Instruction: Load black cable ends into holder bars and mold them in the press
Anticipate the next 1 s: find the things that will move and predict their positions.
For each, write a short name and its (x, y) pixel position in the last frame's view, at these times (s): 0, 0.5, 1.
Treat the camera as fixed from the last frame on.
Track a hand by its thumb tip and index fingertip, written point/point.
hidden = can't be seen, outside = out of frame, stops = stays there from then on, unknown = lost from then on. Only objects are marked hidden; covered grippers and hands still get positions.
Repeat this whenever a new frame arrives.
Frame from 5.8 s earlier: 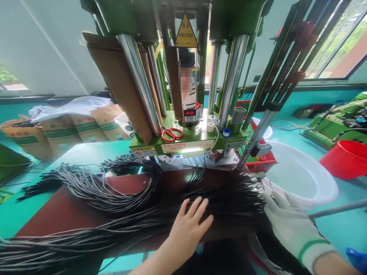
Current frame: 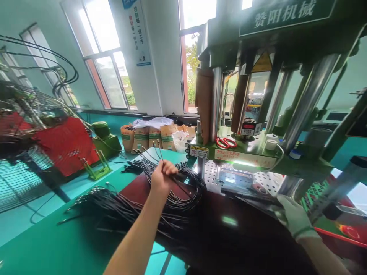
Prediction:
bundle of molded black cables: (183, 203) (183, 203) (175, 200)
small batch of molded black cables: (179, 184) (195, 178) hidden
left hand: (166, 162)/(171, 168) (184, 161)/(178, 164) (157, 162)/(142, 163)

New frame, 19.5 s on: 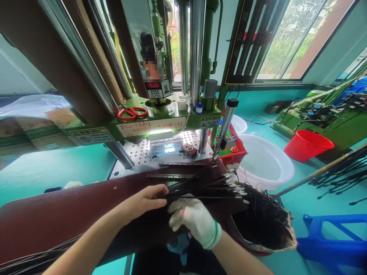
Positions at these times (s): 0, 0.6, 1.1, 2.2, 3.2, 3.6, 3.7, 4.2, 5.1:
long bundle of black cables with metal plugs: (118, 233) (124, 225) (126, 226) (124, 229) stops
handful of black cables with metal plugs: hidden (206, 188) (184, 184) (231, 188) (189, 215) (156, 201) (156, 202) (171, 202) (176, 196)
dark metal holder bar: (173, 176) (173, 176) (173, 176) (173, 176) (173, 176) (173, 172) (173, 172) (186, 174) (189, 176)
left hand: (167, 201)/(167, 200) (181, 195)/(182, 193) (174, 188)/(174, 191) (223, 197)/(221, 202) (192, 203)/(198, 211) (159, 194)/(164, 199) (160, 194)/(165, 199) (178, 196)/(179, 203) (185, 194)/(183, 198)
right hand: (183, 211)/(175, 202) (212, 189)/(204, 181) (211, 199)/(197, 185) (234, 181)/(226, 172) (179, 196)/(168, 189) (190, 183)/(185, 176) (190, 181)/(186, 175) (192, 191)/(192, 192) (198, 191)/(195, 181)

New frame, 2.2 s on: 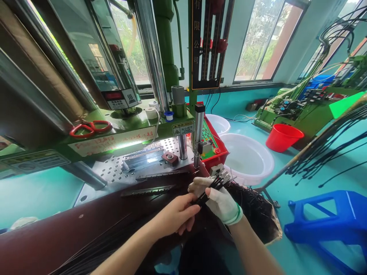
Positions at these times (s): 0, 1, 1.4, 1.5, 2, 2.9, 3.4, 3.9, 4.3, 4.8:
handful of black cables with metal plugs: (206, 195) (164, 233) (125, 224) (126, 226) (145, 221) (151, 213) (157, 219) (156, 217) (155, 217) (154, 211)
dark metal holder bar: (141, 193) (141, 193) (151, 185) (151, 185) (161, 186) (166, 187) (163, 190) (162, 188) (160, 192) (163, 190)
left hand: (199, 205)/(198, 211) (166, 219)/(174, 225) (128, 215)/(136, 220) (128, 216)/(137, 219) (153, 212)/(155, 220) (161, 208)/(160, 213) (165, 212)/(164, 216) (164, 212)/(163, 217) (161, 210)/(159, 217) (165, 205)/(163, 213)
right hand: (208, 186)/(200, 178) (148, 215)/(140, 208) (170, 193)/(166, 187) (170, 191)/(167, 186) (168, 205)/(170, 205) (175, 202)/(175, 191) (174, 204)/(173, 192) (173, 204)/(173, 192) (173, 208)/(170, 194) (176, 205)/(174, 194)

